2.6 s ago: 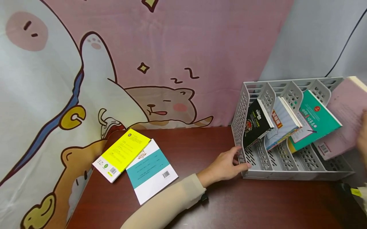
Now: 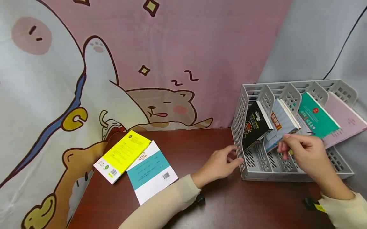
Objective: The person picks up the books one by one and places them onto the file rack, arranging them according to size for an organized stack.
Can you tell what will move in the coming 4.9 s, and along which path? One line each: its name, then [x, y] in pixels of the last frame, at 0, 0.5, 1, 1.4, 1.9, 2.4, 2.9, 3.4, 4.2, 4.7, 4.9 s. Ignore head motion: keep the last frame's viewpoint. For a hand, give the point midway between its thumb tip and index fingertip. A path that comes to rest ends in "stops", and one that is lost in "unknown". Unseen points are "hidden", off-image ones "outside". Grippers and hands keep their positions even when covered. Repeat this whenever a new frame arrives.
yellow book: [122, 156] [122, 156] [122, 156] [122, 156] [122, 156] [122, 156] [123, 156] [123, 156] [120, 151] [142, 150] [151, 150]
left hand: [244, 154] [219, 147] [184, 154] [152, 154] [125, 159] [112, 163] [102, 171] [102, 170] [94, 159] [114, 150] [124, 147]
right hand: [287, 143] [242, 157] [216, 176] [204, 180] [187, 170] [170, 159] [160, 158] [159, 160] [166, 156] [172, 141] [176, 138]

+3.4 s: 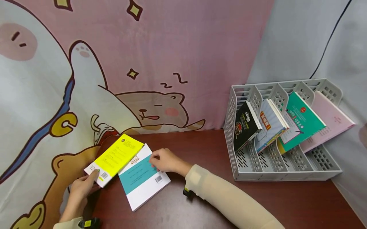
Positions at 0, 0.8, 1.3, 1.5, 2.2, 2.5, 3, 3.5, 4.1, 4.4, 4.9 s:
yellow book: [115, 160] [111, 155] [133, 153] [141, 153] [174, 150] [190, 150] [199, 152] [195, 169] [194, 164] [197, 156] [201, 151]
left hand: [94, 175] [85, 164] [105, 154] [114, 151] [150, 144] [165, 142] [173, 143] [184, 158] [186, 153] [188, 148] [190, 146]
right hand: [151, 163] [158, 159] [164, 143] [167, 140] [198, 137] [214, 137] [221, 137] [209, 141] [213, 136] [220, 125] [214, 126]

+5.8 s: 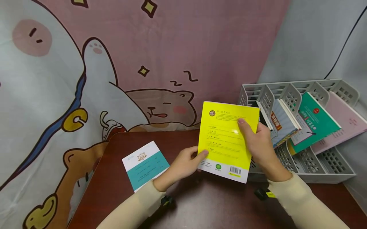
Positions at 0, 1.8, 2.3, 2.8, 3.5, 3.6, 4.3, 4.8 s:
yellow book: [228, 141] hidden hidden [331, 112] [315, 113] [312, 114] [304, 123] [302, 125]
left hand: [212, 153] [248, 158] stops

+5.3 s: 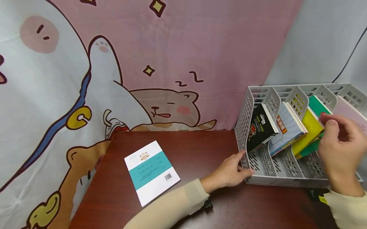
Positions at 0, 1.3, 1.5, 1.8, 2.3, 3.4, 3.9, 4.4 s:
white book with teal band: [151, 172] [151, 172] [151, 172] [151, 172] [151, 172] [154, 173] [153, 173] [162, 167]
left hand: [252, 161] [194, 144] [176, 146] [154, 150] [142, 150] [146, 147] [147, 144] [153, 140]
right hand: [331, 116] [217, 169] [207, 175] [196, 175] [183, 180] [172, 194] [176, 193] [190, 178]

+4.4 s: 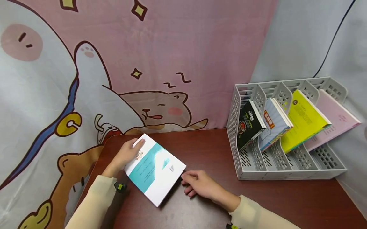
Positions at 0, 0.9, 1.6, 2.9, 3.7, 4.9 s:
white book with teal band: [153, 168] [189, 155] [202, 149] [193, 147] [193, 156] [197, 139]
left hand: [145, 143] [167, 141] [178, 139] [173, 134] [178, 132] [190, 138]
right hand: [183, 178] [214, 139] [227, 133] [224, 137] [210, 149] [216, 135]

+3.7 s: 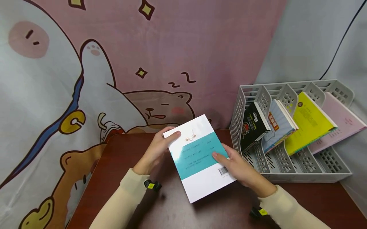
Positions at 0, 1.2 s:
white book with teal band: [198, 156] [203, 139]
left hand: [182, 132] [194, 139]
right hand: [213, 150] [220, 136]

